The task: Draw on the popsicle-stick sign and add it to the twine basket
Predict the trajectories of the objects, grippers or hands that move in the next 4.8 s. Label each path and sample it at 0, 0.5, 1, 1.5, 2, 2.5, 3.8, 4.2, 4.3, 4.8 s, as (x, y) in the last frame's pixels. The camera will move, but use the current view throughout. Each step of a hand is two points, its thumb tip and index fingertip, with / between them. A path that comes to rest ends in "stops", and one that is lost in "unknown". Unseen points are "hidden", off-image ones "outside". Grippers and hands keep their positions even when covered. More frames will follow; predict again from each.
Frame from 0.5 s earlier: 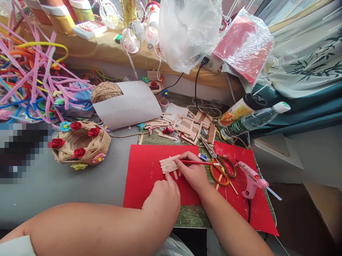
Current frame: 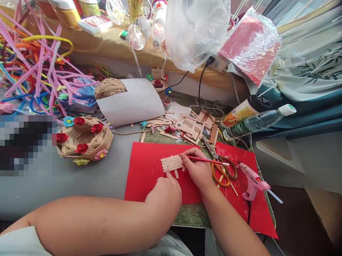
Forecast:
red pencil: (204, 159) (197, 155) (197, 156) (197, 155) (199, 155) (216, 155) (205, 155) (213, 156) (212, 156) (207, 156)
left hand: (174, 197)/(176, 179) (175, 196)/(175, 180) (175, 195)/(176, 179) (175, 195)/(175, 180) (175, 195)/(175, 179) (178, 200)/(175, 179) (176, 188)/(172, 168) (178, 199)/(169, 186) (177, 199)/(172, 180) (172, 199)/(174, 177)
right hand: (181, 155)/(183, 158) (181, 152)/(182, 158) (178, 152)/(179, 158) (179, 152)/(181, 159) (181, 150)/(182, 157) (200, 146)/(197, 150) (189, 148)/(188, 155) (200, 145)/(196, 149) (198, 146)/(193, 148) (193, 148)/(191, 150)

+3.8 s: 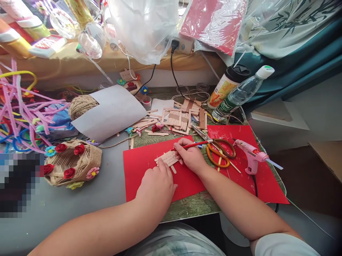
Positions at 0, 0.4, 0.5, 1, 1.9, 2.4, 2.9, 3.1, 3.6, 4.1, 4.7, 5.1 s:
red pencil: (193, 144) (201, 143) (200, 144) (195, 145) (186, 158) stops
left hand: (174, 185)/(167, 166) (177, 195)/(167, 184) (176, 195)/(169, 177) (172, 196)/(171, 174) (168, 220)/(176, 192) (158, 218)/(168, 195) (162, 214)/(169, 193) (160, 219)/(170, 194) (159, 215)/(171, 193) (158, 213)/(171, 191) (160, 213)/(171, 192) (162, 208)/(169, 190)
right hand: (175, 143)/(178, 149) (184, 137)/(183, 141) (183, 138)/(181, 141) (179, 141)/(179, 143) (165, 160)/(172, 164) stops

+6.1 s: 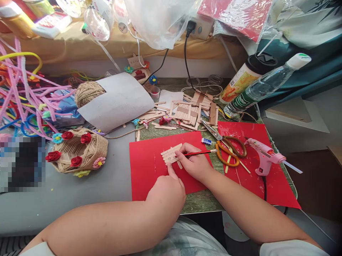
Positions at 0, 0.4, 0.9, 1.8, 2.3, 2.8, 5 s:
red pencil: (195, 153) (195, 153) (194, 153) (220, 142) (208, 154) (222, 148) (214, 146)
popsicle-stick sign: (171, 154) (171, 154) (171, 155) (181, 155) (178, 154) (189, 142) (184, 143)
red paper sheet: (164, 166) (164, 166) (164, 166) (164, 166) (164, 166) (173, 163) outside
left hand: (168, 199)/(175, 184) (167, 200)/(176, 183) (167, 200)/(178, 182) (179, 171)/(174, 162) (167, 163)/(166, 148) (145, 188)/(137, 170) outside
right hand: (176, 152)/(180, 158) (176, 152)/(181, 158) (176, 153)/(180, 159) (200, 130)/(196, 129) (188, 147)/(185, 136) (200, 137)/(200, 131) (193, 138)/(193, 133)

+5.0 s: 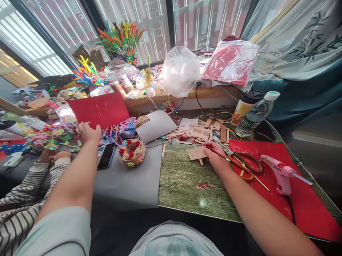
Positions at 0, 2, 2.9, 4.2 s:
red pencil: (217, 153) (199, 166) stops
popsicle-stick sign: (197, 153) (191, 156) (203, 144) (187, 144)
twine basket with flowers: (133, 152) (134, 152) (178, 160) (182, 163)
left hand: (104, 122)/(100, 121) (144, 157)/(129, 146) (181, 179)/(164, 155) (183, 178)/(167, 154)
right hand: (203, 148)/(204, 146) (196, 153)/(196, 152) (210, 145)/(211, 144) (192, 144)/(191, 143)

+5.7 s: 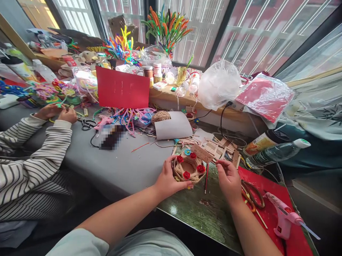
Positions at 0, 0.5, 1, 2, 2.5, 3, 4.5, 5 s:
red pencil: (206, 178) (210, 181) (213, 180) (222, 181) (241, 191) (222, 168) (216, 172) (215, 170)
popsicle-stick sign: (202, 154) (199, 154) (170, 142) (150, 132) (151, 129) (158, 132) (161, 130) (161, 130)
red paper sheet: (123, 90) (123, 90) (123, 90) (123, 90) (123, 90) (123, 90) hidden (137, 84)
twine basket with flowers: (189, 168) (187, 170) (158, 158) (143, 151) (142, 148) (145, 151) (147, 140) (147, 140)
left hand: (191, 185)/(178, 157) (188, 184)/(175, 157) (158, 172)/(142, 149) (147, 159)/(131, 144) (148, 158)/(131, 142) (151, 161)/(136, 144) unknown
right hand: (220, 167)/(218, 161) (210, 187)/(202, 180) (212, 189)/(207, 182) (218, 186)/(217, 180) (238, 189)/(232, 184) (223, 173)/(221, 165) (222, 172)/(216, 172) (218, 169)/(214, 169)

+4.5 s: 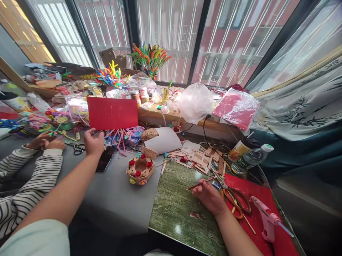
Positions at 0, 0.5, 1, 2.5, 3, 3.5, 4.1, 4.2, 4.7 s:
red pencil: (201, 183) (201, 181) hidden (188, 187) (188, 187) (189, 194) (187, 190) stops
red paper sheet: hidden (125, 109) (203, 193) (187, 185) stops
right hand: (205, 183)/(201, 183) (202, 180)/(199, 180) (230, 194)/(231, 186) (175, 180)/(176, 183) (176, 182)/(177, 188) (177, 185)/(177, 186) (173, 184)/(176, 190) stops

